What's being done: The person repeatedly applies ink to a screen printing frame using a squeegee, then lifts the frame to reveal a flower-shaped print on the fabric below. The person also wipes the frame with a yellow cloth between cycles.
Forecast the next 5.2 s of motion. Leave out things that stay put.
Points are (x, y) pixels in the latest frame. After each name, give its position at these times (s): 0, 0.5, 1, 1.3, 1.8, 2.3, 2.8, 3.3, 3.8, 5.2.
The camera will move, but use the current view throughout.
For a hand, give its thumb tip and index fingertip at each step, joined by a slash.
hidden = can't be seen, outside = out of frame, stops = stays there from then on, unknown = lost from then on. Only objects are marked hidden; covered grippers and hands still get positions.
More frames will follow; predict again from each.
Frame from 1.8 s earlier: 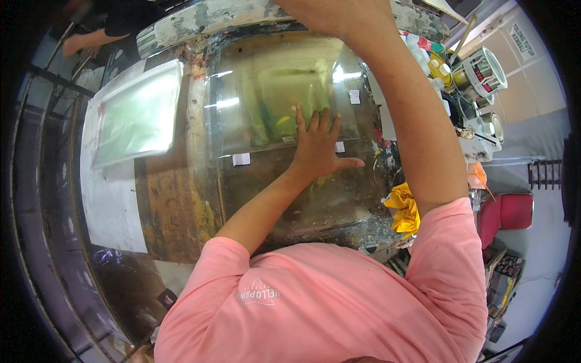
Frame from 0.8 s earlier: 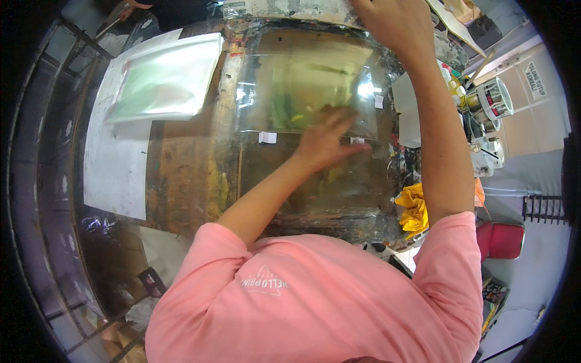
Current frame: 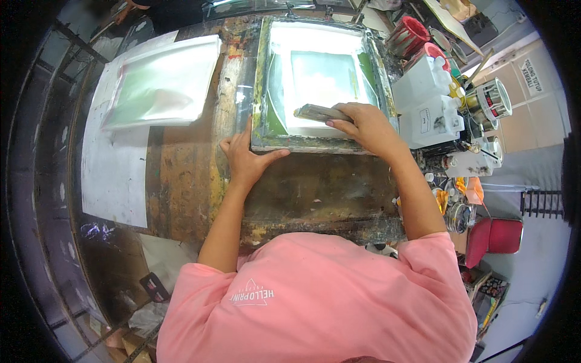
paint-stained wooden squeegee: (325, 114) (324, 132) (324, 137) (319, 65) (315, 41) (319, 41) (336, 93) (370, 56) (357, 54) (305, 74)
right hand: (329, 126)/(336, 118) (327, 143)/(330, 129) (320, 148)/(321, 128) (311, 74)/(318, 65) (306, 43)/(315, 38) (316, 48)/(326, 42) (337, 94)/(346, 92) (380, 34)/(365, 39) (364, 38)/(351, 41) (312, 55)/(306, 60)

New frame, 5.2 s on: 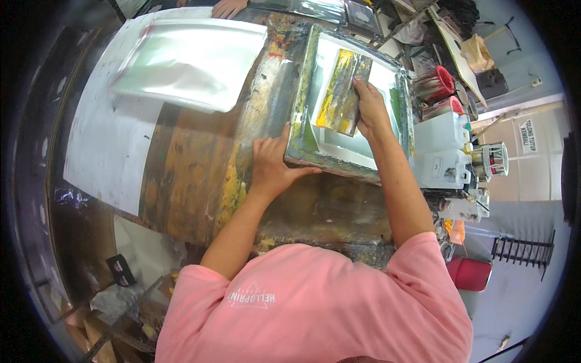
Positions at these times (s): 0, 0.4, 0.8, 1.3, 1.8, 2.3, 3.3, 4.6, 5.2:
paint-stained wooden squeegee: (343, 92) (401, 93) (404, 78) (395, 99) (367, 68) (356, 81) (351, 151) (353, 63) (367, 74)
left hand: (317, 174)/(289, 121) (311, 167)/(285, 119) (311, 166)/(284, 117) (311, 166)/(285, 118) (305, 167)/(280, 120) (304, 173)/(277, 122) stops
right hand: (357, 76)/(347, 79) (412, 87)/(408, 73) (413, 94)/(421, 77) (412, 105)/(420, 95) (373, 75)/(376, 63) (354, 83)/(357, 74) (345, 157)/(353, 144) (349, 67)/(355, 60) (366, 83)/(375, 75)

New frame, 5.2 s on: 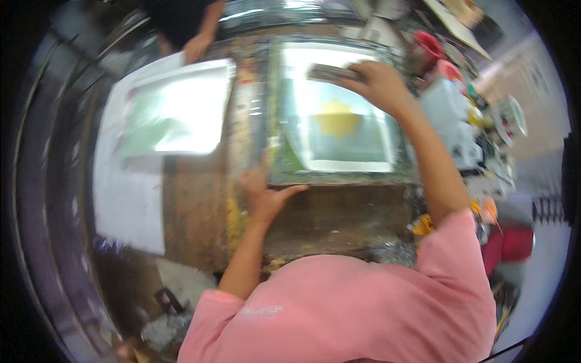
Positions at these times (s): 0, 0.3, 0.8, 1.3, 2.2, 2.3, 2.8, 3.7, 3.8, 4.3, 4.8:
screen printing frame with green mesh: (338, 109) (339, 108) (343, 110) (344, 110) (358, 50) (354, 49) (347, 39) (340, 42) (338, 40) (344, 39) (329, 28)
paint-stained wooden squeegee: (340, 74) (341, 153) (343, 166) (344, 165) (356, 12) (344, 6) outside (333, 3) outside hidden hidden
clear plastic sheet: hidden hidden hidden hidden (373, 138) (373, 138) (360, 131) (352, 130) (352, 130) (275, 113) (185, 124)
left hand: (304, 188)/(264, 150) (303, 186)/(266, 148) (291, 180)/(260, 147) (287, 175)/(254, 145) (271, 154)/(245, 142) (272, 156)/(249, 147) (273, 155)/(261, 147) (302, 155)/(274, 132) (302, 141)/(280, 119) (198, 145)/(177, 127) (138, 160)/(122, 148)
right hand: (340, 86)/(351, 73) (341, 162)/(348, 146) (328, 181)/(339, 164) (327, 177)/(339, 162) (362, 16)/(382, 26) (361, 11)/(382, 23) (363, 1)/(381, 15) (361, 2)/(380, 12) outside/(378, 10) outside/(390, 22) (369, 6)/(400, 25)

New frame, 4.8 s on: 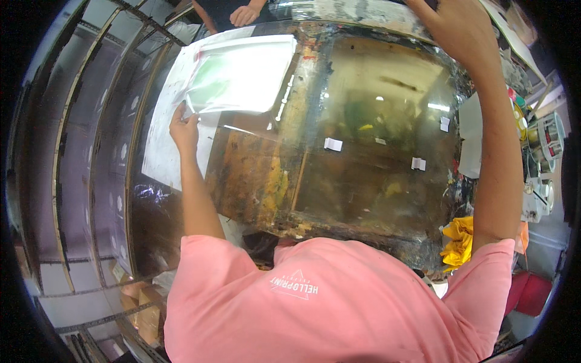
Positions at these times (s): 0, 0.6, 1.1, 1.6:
screen printing frame with green mesh: (377, 14) (387, 9) outside outside
left hand: (196, 114)/(183, 102) (204, 115)/(182, 116) (334, 175)/(329, 166) (334, 174)/(330, 166)
right hand: outside/(430, 7) outside/(432, 1) outside outside

